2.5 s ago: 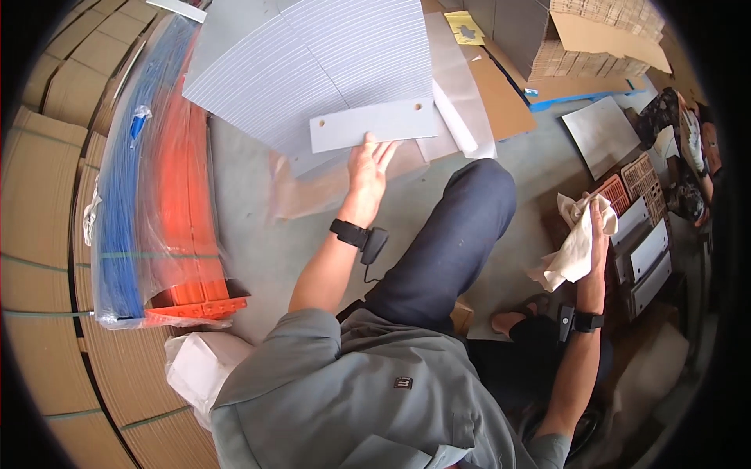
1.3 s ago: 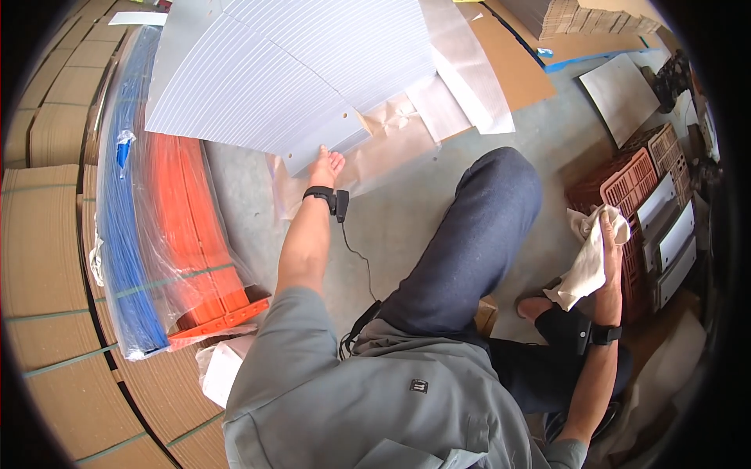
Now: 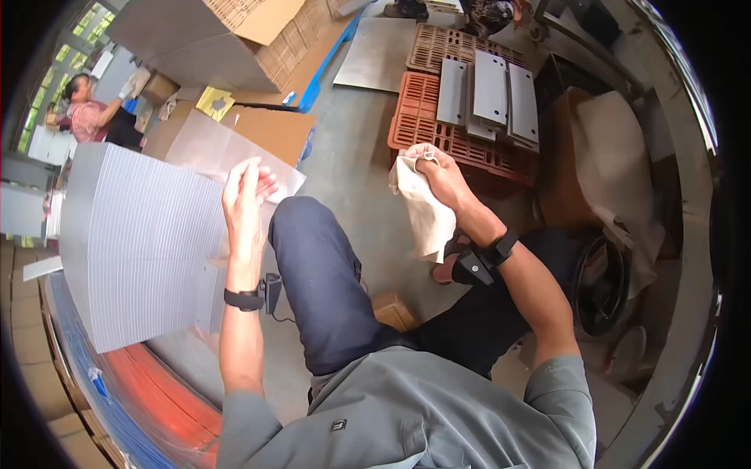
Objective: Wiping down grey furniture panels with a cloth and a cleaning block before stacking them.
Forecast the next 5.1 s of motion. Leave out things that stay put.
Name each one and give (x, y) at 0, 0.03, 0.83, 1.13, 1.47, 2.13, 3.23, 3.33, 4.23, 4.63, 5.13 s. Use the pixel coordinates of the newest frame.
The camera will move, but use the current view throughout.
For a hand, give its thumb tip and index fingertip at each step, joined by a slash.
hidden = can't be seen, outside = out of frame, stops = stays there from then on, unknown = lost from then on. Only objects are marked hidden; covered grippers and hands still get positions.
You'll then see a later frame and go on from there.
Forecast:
grey panel with two holes: (452, 91) (452, 91) (450, 91) (440, 92) (460, 127) (360, 166) (272, 138) (273, 133) (282, 125) (282, 123) (290, 146)
cream wiping cloth: (422, 202) (428, 201) (487, 194) (479, 183) (434, 155) (391, 206) (409, 231) (404, 232) (367, 235) (365, 233) (377, 229)
left hand: (258, 168)/(265, 166) (273, 139)/(279, 137) (436, 114)/(434, 122) (425, 106)/(428, 111) (417, 172)/(417, 167) (335, 234)/(335, 221) (220, 123)/(240, 105) (217, 124)/(240, 104) (233, 127)/(252, 105) (234, 126)/(254, 104) (261, 122)/(280, 123)
right hand: (415, 165)/(405, 160) (422, 164)/(414, 158) (483, 162)/(473, 152) (488, 146)/(481, 138) (425, 137)/(428, 112) (373, 155)/(370, 138) (388, 206)/(387, 187) (373, 205)/(377, 186) (346, 187)/(345, 171) (345, 187)/(346, 171) (363, 200)/(365, 184)

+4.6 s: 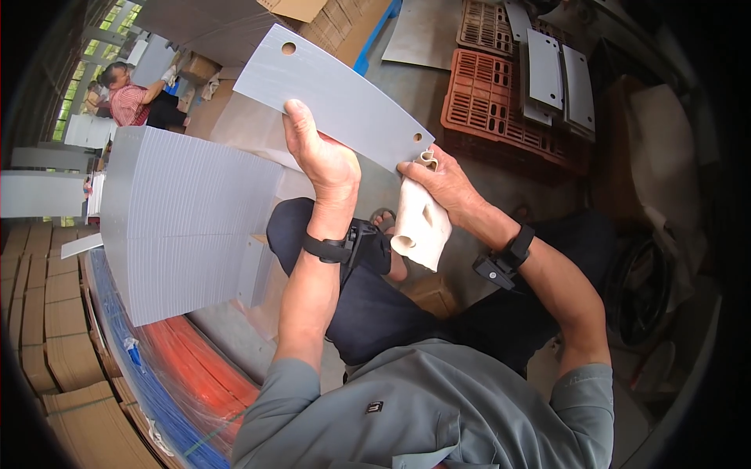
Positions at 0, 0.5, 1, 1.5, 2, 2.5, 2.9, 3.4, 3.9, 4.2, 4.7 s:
grey panel with two holes: (336, 102) (346, 125) (413, 162) (424, 181) (364, 134) (386, 142) (423, 163) (428, 165) (423, 169) stops
cream wiping cloth: (420, 217) (433, 213) (414, 179) (496, 71) (447, 283) (424, 184) (454, 138) (465, 159) (464, 158) stops
left hand: (285, 105)/(305, 83) (313, 100)/(334, 101) (376, 137)/(418, 129) (390, 151)/(446, 154) (314, 117)/(377, 94) (342, 129)/(393, 115) (395, 140)/(437, 143) (410, 149)/(444, 151) (406, 147)/(442, 153) (403, 147)/(439, 153) (399, 142)/(434, 141)
right hand: (401, 169)/(403, 152) (420, 183)/(422, 166) (398, 148)/(379, 110) (523, 24)/(536, 11) (423, 277)/(412, 266) (409, 179)/(412, 159) (440, 93)/(453, 71) (444, 109)/(455, 74) unknown

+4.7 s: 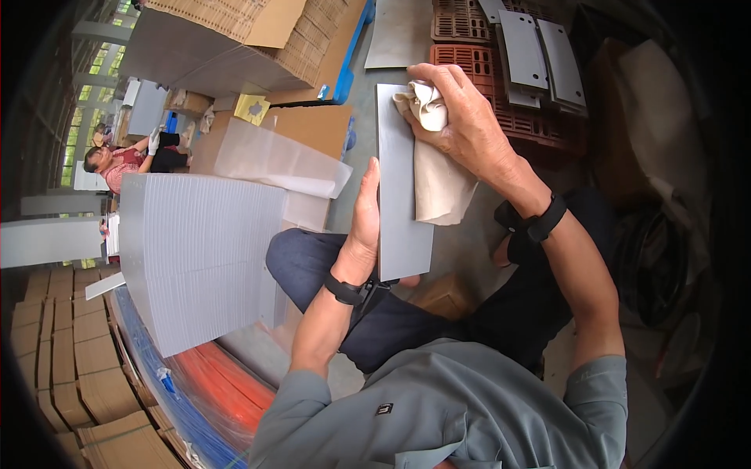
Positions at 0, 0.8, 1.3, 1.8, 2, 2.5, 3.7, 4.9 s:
grey panel with two holes: (404, 181) (316, 147) (315, 166) (246, 195) (230, 188) (258, 178) (259, 154) (224, 172)
cream wiping cloth: (439, 157) (464, 264) (467, 230) (295, 193) (289, 260) (331, 150) (280, 138) (280, 138)
blue cleaning block: (323, 91) (323, 91) (323, 91) (323, 91) (323, 91) (323, 91) (287, 94) (300, 188)
left hand: (374, 157)/(412, 148) (268, 139)/(318, 102) (264, 156)/(305, 125) (203, 199)/(233, 162) (192, 194)/(219, 159) (226, 174)/(260, 154) (219, 153)/(247, 124) (186, 192)/(198, 144)
right hand: (409, 120)/(417, 75) (442, 252)/(420, 244) (448, 210)/(428, 200) (275, 156)/(271, 137) (279, 250)/(252, 251) (314, 145)/(297, 139) (304, 92)/(300, 93) (312, 204)/(306, 183)

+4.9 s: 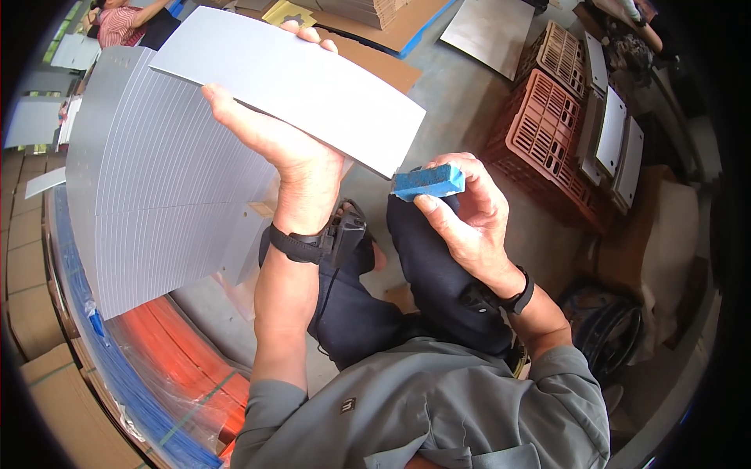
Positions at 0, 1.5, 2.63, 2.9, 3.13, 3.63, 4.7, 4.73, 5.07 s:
grey panel with two holes: (291, 89) (293, 87) (299, 87) (307, 85) (319, 83) (329, 85) (359, 126) (349, 138) (284, 219)
blue cleaning block: (428, 182) (425, 169) (444, 150) (453, 133) (486, 124) (420, 43) (387, 36) stops
left hand: (207, 96)/(268, 26) (208, 93)/(268, 28) (207, 93)/(263, 32) (212, 89)/(269, 29) (224, 76)/(288, 23) (272, 71)/(330, 50) (353, 96)/(344, 110) (340, 108)/(334, 121) (260, 231)/(269, 220)
right hand: (420, 203)/(429, 174) (418, 192)/(420, 164) (429, 171)/(443, 147) (440, 153)/(456, 132) (468, 143)/(485, 122) (426, 54)/(424, 44) (388, 132)/(378, 109) (386, 137)/(374, 112) (386, 142)/(368, 111)

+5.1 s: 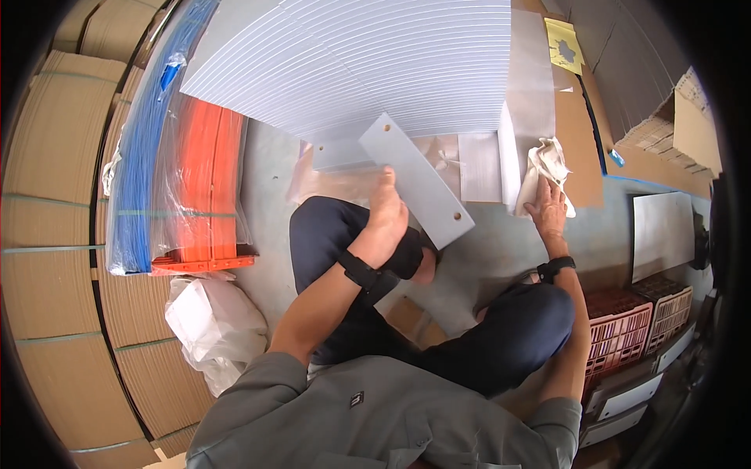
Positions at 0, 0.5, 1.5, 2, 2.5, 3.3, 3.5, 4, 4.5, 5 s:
grey panel with two holes: (417, 181) (352, 153) (354, 146) stops
cream wiping cloth: (546, 172) (546, 172) (546, 172) (525, 202) (433, 196) (445, 207) (478, 220) (542, 268) (528, 356) (622, 328)
left hand: (387, 164)/(401, 163) (332, 165)/(335, 167) (328, 121)/(332, 124) (292, 144)/(305, 154) (296, 141)/(313, 151) (294, 166)/(303, 170) (343, 182)/(348, 183) (387, 200)/(397, 194) (563, 363)/(581, 341) (621, 306)/(644, 292)
right hand: (528, 208)/(543, 175) (534, 203)/(538, 196) (570, 200)/(573, 197) (467, 167)/(468, 151) (394, 165)/(402, 149) (443, 175)/(443, 160) (490, 193)/(489, 178) (556, 229)/(560, 213) (598, 365)/(604, 345) (629, 390)/(640, 361)

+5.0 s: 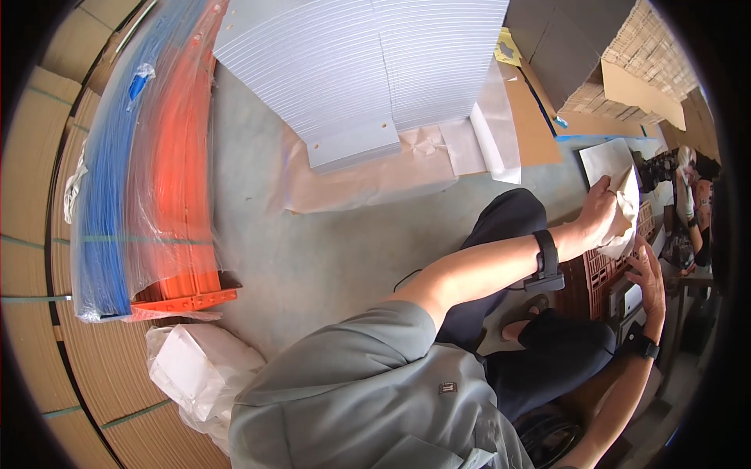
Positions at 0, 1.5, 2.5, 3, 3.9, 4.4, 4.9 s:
grey panel with two holes: hidden (641, 292) (651, 289) (655, 256) (625, 298) (626, 259) (624, 231)
cream wiping cloth: (620, 213) (624, 359) (633, 316) (609, 289) (683, 300) (615, 280) (573, 329)
left hand: (613, 197)/(623, 185) (623, 283)/(620, 281) (601, 278)/(606, 266) (650, 282)/(648, 238) (638, 259)/(634, 295) (642, 226)/(645, 256) (643, 189)/(660, 225)
right hand: (646, 249)/(639, 240) (628, 365)/(635, 361) (651, 311)/(651, 293) (619, 275)/(629, 279) (703, 301)/(708, 294) (602, 293)/(614, 284) (583, 331)/(590, 325)

